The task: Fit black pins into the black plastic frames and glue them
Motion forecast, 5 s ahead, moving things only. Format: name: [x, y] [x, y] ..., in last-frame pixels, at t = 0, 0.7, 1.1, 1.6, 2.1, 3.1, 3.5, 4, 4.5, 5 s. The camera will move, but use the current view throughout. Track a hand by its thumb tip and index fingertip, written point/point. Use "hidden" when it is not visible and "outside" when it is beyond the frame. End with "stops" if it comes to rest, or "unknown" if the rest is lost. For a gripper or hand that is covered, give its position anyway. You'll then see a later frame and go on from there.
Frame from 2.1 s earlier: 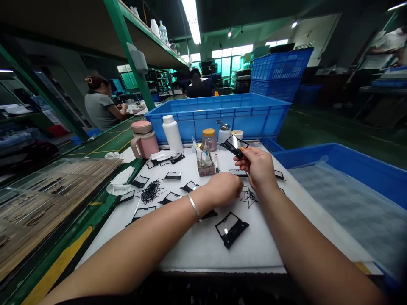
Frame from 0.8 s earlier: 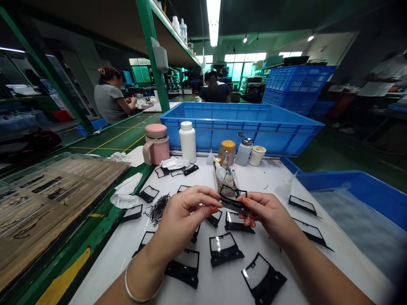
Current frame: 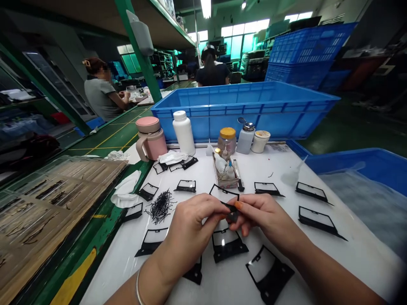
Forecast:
black plastic frame with clear window: [225, 202] [225, 202] [224, 202] [224, 203] [224, 202] [219, 207] [219, 207] [219, 208] [223, 208] [229, 201]
left hand: [223, 212]/[232, 213] [223, 212]/[226, 215] [223, 212]/[226, 216] [221, 212]/[225, 215] [223, 212]/[227, 216] [220, 205]/[217, 187] [221, 205]/[217, 188] [220, 205]/[217, 188] [221, 203]/[218, 189] [153, 184]/[157, 183]
right hand: [232, 201]/[225, 212] [229, 205]/[224, 214] [231, 207]/[226, 218] [230, 207]/[229, 222] [230, 209]/[225, 217] [228, 215]/[223, 218] [229, 217]/[220, 216] [227, 215]/[220, 216] [229, 212]/[223, 215] [236, 209]/[231, 205]

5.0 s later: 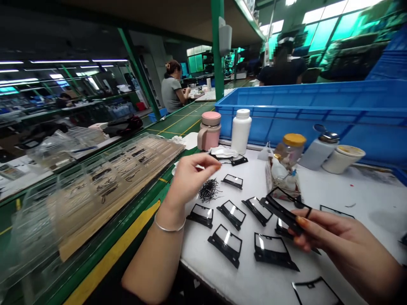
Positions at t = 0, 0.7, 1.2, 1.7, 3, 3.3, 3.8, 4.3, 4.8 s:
thin black pin: hidden [228, 190] [267, 195] [262, 199] [272, 212] [277, 215] [277, 212] [275, 209] hidden
left hand: [219, 166]/[221, 167] [228, 189]/[229, 192] [269, 192]/[269, 192] [263, 197]/[267, 188] [270, 209]/[269, 210] [277, 214]/[275, 213] [274, 207]/[274, 207] [270, 203]/[275, 207] [274, 212]/[283, 214]
right hand: [296, 220]/[285, 215] [296, 214]/[284, 212] [301, 211]/[291, 216] [298, 213]/[285, 212] [297, 216]/[285, 216] [291, 216]/[281, 221] [292, 212]/[284, 220] [291, 213]/[284, 220] [288, 214]/[280, 217]

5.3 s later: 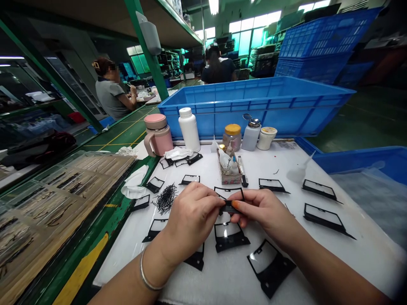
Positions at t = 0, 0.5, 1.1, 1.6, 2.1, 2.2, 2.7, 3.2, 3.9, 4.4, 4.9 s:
left hand: [217, 204]/[225, 204] [217, 203]/[223, 205] [220, 202]/[226, 201] [223, 199]/[219, 198] [223, 197]/[217, 197] [223, 196]/[217, 196] [224, 198]/[219, 197] [224, 198]/[219, 197] [226, 200]/[221, 181] [230, 208]/[227, 185] [230, 209]/[228, 189]
right hand: [231, 202]/[227, 205] [229, 202]/[226, 202] [228, 205]/[230, 206] [228, 207]/[232, 207] [228, 208]/[230, 203] [228, 208]/[228, 202] [229, 205]/[230, 205] [231, 205]/[230, 204] [235, 195]/[223, 198] [231, 200]/[220, 202] [231, 202]/[220, 200]

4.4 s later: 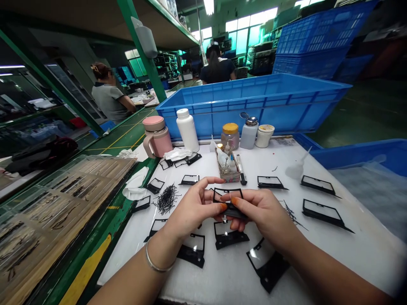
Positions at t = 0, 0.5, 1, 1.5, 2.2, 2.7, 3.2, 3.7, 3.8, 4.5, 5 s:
black plastic frame with clear window: [228, 202] [227, 204] [231, 199] [229, 201] [136, 230] stops
black plastic frame with clear window: [142, 203] [142, 203] [142, 203] [142, 203] [142, 203] [142, 203] [142, 204] [181, 190] [228, 191] [295, 147] [263, 160]
left hand: [227, 206]/[225, 184] [228, 207]/[226, 187] [216, 194]/[218, 180] [218, 197]/[218, 181] [126, 228]/[133, 222] [122, 227]/[132, 221] [132, 213]/[138, 210] [163, 204]/[170, 203] [213, 200]/[213, 207] [283, 220]/[282, 224] [261, 199]/[269, 203]
right hand: [228, 198]/[218, 200] [229, 200]/[218, 199] [233, 193]/[223, 197] [231, 193]/[223, 197] [238, 192]/[234, 188] [240, 191]/[236, 188] [240, 192]/[238, 185] [233, 197]/[225, 199] [240, 189]/[229, 195] [316, 154]/[305, 149] [282, 162]/[272, 163]

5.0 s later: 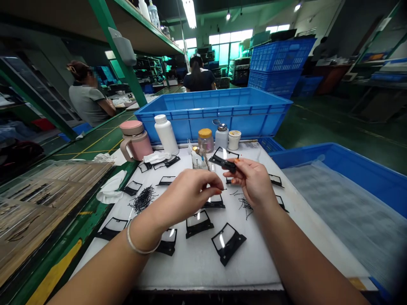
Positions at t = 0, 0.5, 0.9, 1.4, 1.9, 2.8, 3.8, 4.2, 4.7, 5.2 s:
black plastic frame with clear window: [224, 159] [199, 181] [199, 186] [197, 186] [197, 182] [195, 184] [195, 185] [194, 185] [197, 186] [206, 180]
thin black pin: [224, 189] [198, 187] hidden hidden hidden hidden hidden hidden hidden hidden
left hand: [217, 189]/[222, 192] [194, 189]/[197, 191] [198, 191]/[198, 192] [197, 191]/[198, 190] [187, 182]/[180, 169] [188, 183]/[186, 170] [189, 184]/[186, 171] [189, 184]/[187, 171] [190, 186]/[189, 172] [145, 189]/[151, 191]
right hand: [233, 160]/[228, 161] [202, 182]/[197, 183] [199, 184]/[194, 187] [198, 189]/[190, 186] [202, 184]/[198, 182] [201, 187]/[193, 184] stops

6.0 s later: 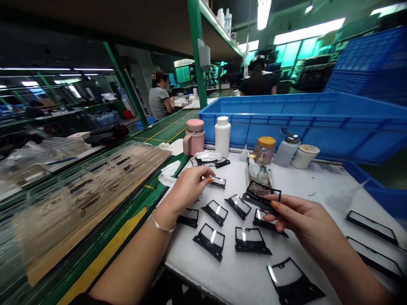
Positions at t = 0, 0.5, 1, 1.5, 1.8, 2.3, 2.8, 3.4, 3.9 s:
thin black pin: [213, 179] [255, 202] [258, 203] [260, 202] hidden hidden hidden hidden hidden
left hand: [211, 178]/[214, 178] [255, 199]/[256, 202] [254, 200]/[253, 203] [254, 199]/[256, 199] [256, 199]/[256, 201] [256, 200]/[256, 202] [257, 203]/[259, 206] [257, 199]/[255, 195] [257, 198]/[252, 196]
right hand: [270, 201]/[263, 197] [272, 199]/[265, 200] [271, 197]/[264, 202] [268, 197]/[262, 204] [270, 197]/[264, 205] [266, 200]/[261, 202] [260, 208]/[259, 206] [262, 205]/[262, 206] [262, 205]/[259, 203]

